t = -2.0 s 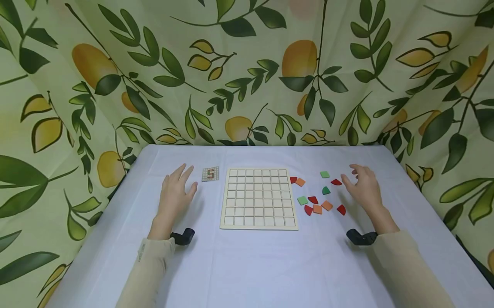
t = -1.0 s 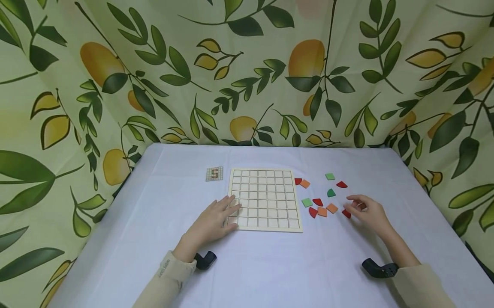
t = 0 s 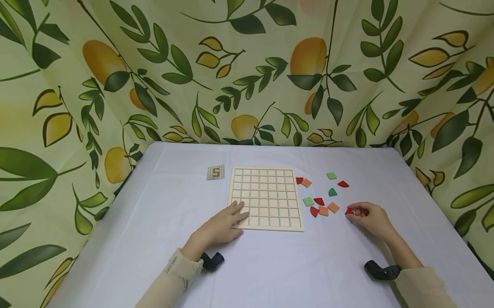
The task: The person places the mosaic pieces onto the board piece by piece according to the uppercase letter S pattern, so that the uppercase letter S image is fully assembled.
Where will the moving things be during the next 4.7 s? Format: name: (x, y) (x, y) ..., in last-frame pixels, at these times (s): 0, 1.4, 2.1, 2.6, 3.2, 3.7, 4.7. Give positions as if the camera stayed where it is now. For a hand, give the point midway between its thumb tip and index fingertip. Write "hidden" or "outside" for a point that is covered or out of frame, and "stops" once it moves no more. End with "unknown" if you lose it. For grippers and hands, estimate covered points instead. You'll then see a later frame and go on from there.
red quarter-circle mosaic piece: (350, 211) (347, 210) (333, 202) (321, 195) (306, 191) (294, 188) (279, 181)
right hand: (353, 215) (352, 214) (338, 204) (325, 198) (310, 193) (298, 191) (281, 183)

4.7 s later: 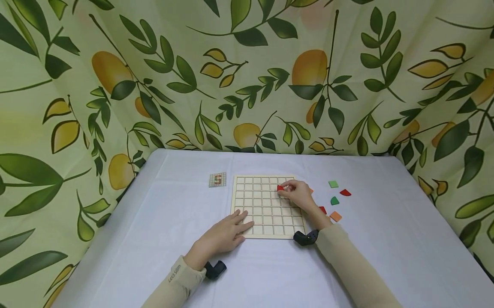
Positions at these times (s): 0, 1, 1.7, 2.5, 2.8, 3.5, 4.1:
right hand: (283, 190) (275, 187) (276, 188) (285, 189) (291, 188) (308, 191) (314, 192)

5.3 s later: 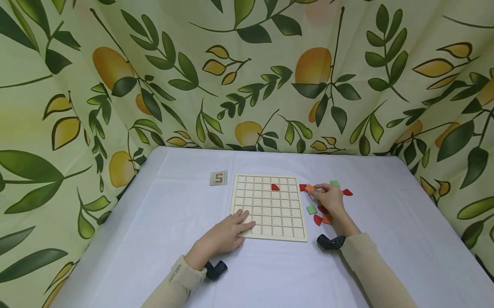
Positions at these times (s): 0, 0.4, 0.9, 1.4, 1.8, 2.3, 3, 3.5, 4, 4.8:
orange square mosaic piece: (310, 188) (303, 188) (293, 186) (280, 187) (277, 186) (271, 186) (268, 186) stops
right hand: (316, 191) (309, 190) (298, 188) (286, 189) (281, 188) (274, 187) (272, 186) (270, 187) (272, 187) (281, 191)

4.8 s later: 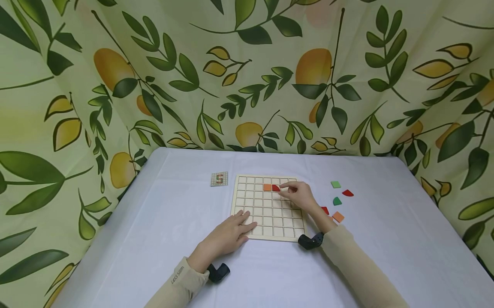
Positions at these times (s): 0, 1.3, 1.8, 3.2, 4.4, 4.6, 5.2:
red quarter-circle mosaic piece: (319, 220) (319, 220) (319, 220) (317, 221) (315, 218) (314, 217) (309, 211)
right hand: (282, 191) (308, 202) (313, 210) (321, 223) (322, 221) (322, 220) (317, 215)

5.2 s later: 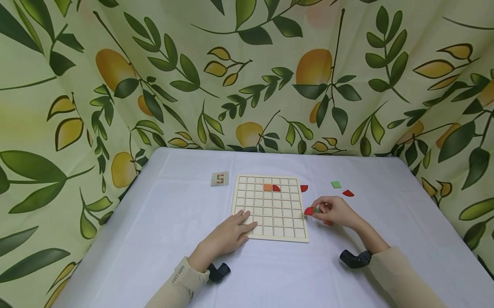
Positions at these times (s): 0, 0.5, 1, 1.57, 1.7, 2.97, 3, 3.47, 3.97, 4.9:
red quarter-circle mosaic piece: (310, 211) (302, 207) (296, 203) (288, 199) (286, 199) (269, 192) (268, 191) (264, 191) (262, 189) (260, 187)
right hand: (317, 215) (310, 210) (303, 206) (295, 202) (293, 201) (274, 194) (274, 194) (269, 192) (266, 190) (264, 188)

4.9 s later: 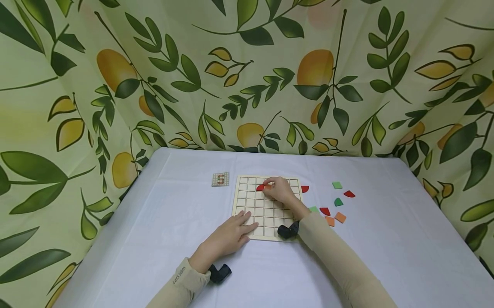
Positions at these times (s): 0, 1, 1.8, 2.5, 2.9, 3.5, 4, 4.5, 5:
right hand: (265, 188) (266, 190) (275, 195) (292, 196) (298, 201) (308, 206) (313, 209) (318, 212) (320, 212)

